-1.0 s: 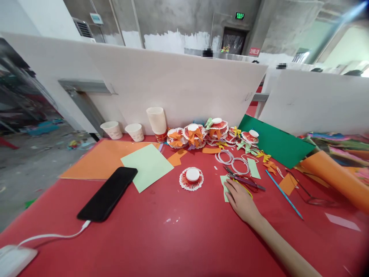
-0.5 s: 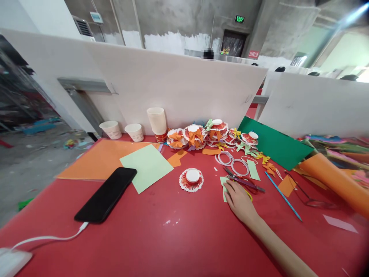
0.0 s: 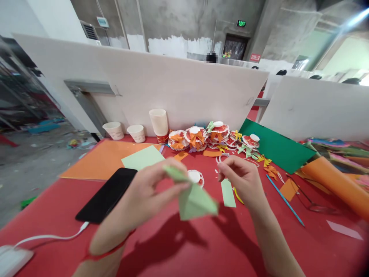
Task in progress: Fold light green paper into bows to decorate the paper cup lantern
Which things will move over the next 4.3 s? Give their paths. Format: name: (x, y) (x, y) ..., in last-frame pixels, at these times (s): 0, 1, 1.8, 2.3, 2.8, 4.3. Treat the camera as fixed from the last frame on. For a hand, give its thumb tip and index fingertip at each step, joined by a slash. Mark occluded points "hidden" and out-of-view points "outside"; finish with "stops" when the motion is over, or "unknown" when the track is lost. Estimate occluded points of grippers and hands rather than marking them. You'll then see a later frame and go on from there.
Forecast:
light green creased paper square: (195, 199) (210, 162) (202, 176) (209, 175) (200, 168) (197, 159)
left hand: (180, 174)/(180, 171) (202, 164)/(205, 165) (205, 168)/(209, 169) (199, 169)/(197, 165) (188, 158)/(184, 142) (197, 173)/(199, 162)
right hand: (216, 164)/(217, 176) (216, 163)/(226, 178) (197, 183)/(223, 195) (227, 154)/(235, 172) (226, 169)/(213, 169) (213, 170)/(209, 173)

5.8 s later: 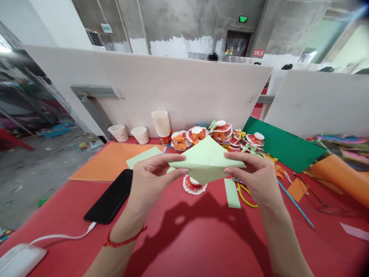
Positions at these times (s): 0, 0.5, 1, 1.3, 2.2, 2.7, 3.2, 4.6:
light green creased paper square: (206, 162) (207, 157) (202, 165) (204, 171) (215, 150) (208, 169) (199, 165) (207, 156)
left hand: (190, 168)/(184, 158) (194, 169)/(197, 165) (196, 169)/(203, 170) (193, 170)/(199, 174) (181, 157)/(180, 162) (212, 174)/(210, 174) (194, 163)/(192, 163) (181, 151)/(194, 156)
right hand: (220, 169)/(222, 155) (221, 164)/(219, 164) (213, 171)/(211, 175) (214, 171)/(214, 178) (221, 164)/(218, 149) (203, 182)/(230, 189) (232, 169)/(217, 163) (226, 166)/(231, 156)

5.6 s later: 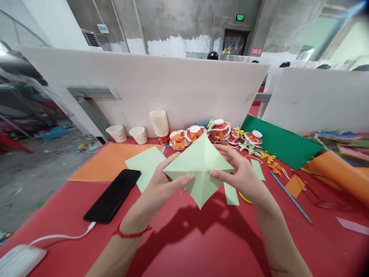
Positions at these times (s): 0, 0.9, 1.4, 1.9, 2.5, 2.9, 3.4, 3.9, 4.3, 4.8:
light green creased paper square: (201, 168) (205, 181) (202, 173) (196, 165) (200, 175) (200, 175) (189, 181) (191, 166) (194, 159) (203, 155)
left hand: (195, 171)/(194, 157) (178, 177)/(186, 186) (203, 175)/(200, 174) (202, 171)/(194, 158) (200, 168)/(198, 170) (197, 167)/(193, 167) (161, 153)/(175, 157) (186, 157)/(186, 168) (191, 160)/(191, 168) (187, 161)/(187, 169)
right hand: (209, 171)/(211, 149) (232, 170)/(222, 178) unknown

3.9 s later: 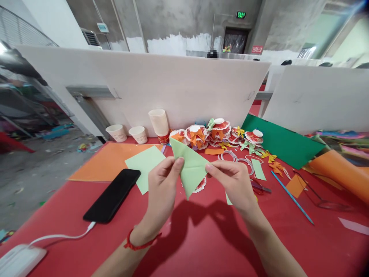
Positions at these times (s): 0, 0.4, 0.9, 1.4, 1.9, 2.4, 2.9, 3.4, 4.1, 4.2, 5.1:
light green creased paper square: (190, 167) (193, 159) (202, 155) (196, 172) (203, 171) (205, 178) (211, 170) (212, 172) (201, 163) (202, 162) (204, 183)
left hand: (185, 157)/(185, 169) (190, 160)/(190, 168) (186, 162)/(186, 170) (183, 172)/(190, 176) (170, 166)/(175, 173) (197, 172)/(194, 183) (183, 170)/(177, 177) (204, 187)/(200, 155) (197, 169)/(200, 170) (194, 166)/(196, 169) (198, 181)/(192, 178)
right hand: (205, 164)/(203, 174) (208, 162)/(205, 171) (211, 159)/(208, 157) (209, 169)/(203, 174) (228, 160)/(224, 165) (220, 162)/(219, 170) (236, 155)/(235, 159) (223, 158)/(228, 166) (216, 165)/(214, 157) (220, 161)/(221, 152) (227, 174)/(218, 191)

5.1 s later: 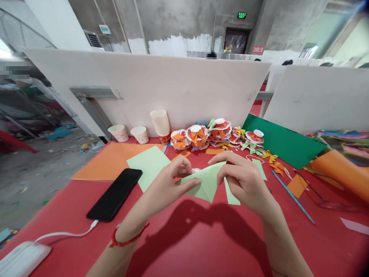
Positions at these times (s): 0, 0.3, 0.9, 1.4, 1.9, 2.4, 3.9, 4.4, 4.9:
light green creased paper square: (206, 181) (194, 162) (194, 160) (194, 162) (195, 170) (187, 187) (220, 148) (230, 144) (220, 143)
left hand: (200, 179)/(194, 177) (194, 161)/(192, 162) (194, 162)/(194, 166) (194, 163)/(190, 173) (188, 160)/(188, 162) (177, 152)/(177, 160) (197, 163)/(198, 165) (197, 169)/(194, 176) (201, 166)/(202, 173)
right hand: (228, 173)/(219, 189) (208, 169)/(210, 146) (210, 166)/(208, 170) (212, 165)/(208, 173) (212, 172)/(211, 183) (207, 182)/(209, 195) (236, 152)/(235, 159) (244, 149)/(243, 155) (235, 149)/(234, 156)

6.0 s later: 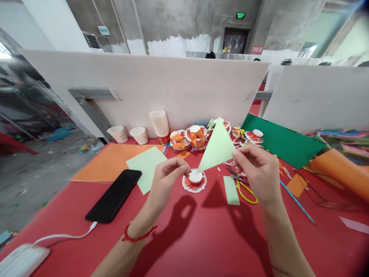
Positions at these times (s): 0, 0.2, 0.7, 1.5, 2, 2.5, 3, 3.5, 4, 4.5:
light green creased paper square: (219, 148) (203, 171) (205, 164) (204, 164) (212, 197) (198, 164) (201, 156) (198, 168) (189, 164) (200, 164)
left hand: (190, 164)/(189, 173) (198, 163)/(196, 155) (195, 165)/(192, 155) (186, 168)/(184, 163) (187, 167)/(180, 135) (187, 170)/(184, 156) (186, 170)/(182, 149) (189, 177)/(193, 165) (187, 170)/(187, 175) (196, 166)/(184, 168)
right hand: (233, 151)/(234, 160) (206, 171)/(213, 182) (226, 154)/(229, 163) (219, 164)/(219, 149) (221, 166)/(217, 148) (210, 178)/(207, 157) (217, 167)/(216, 141) (216, 170)/(217, 168) (200, 169)/(202, 178) (212, 165)/(217, 154)

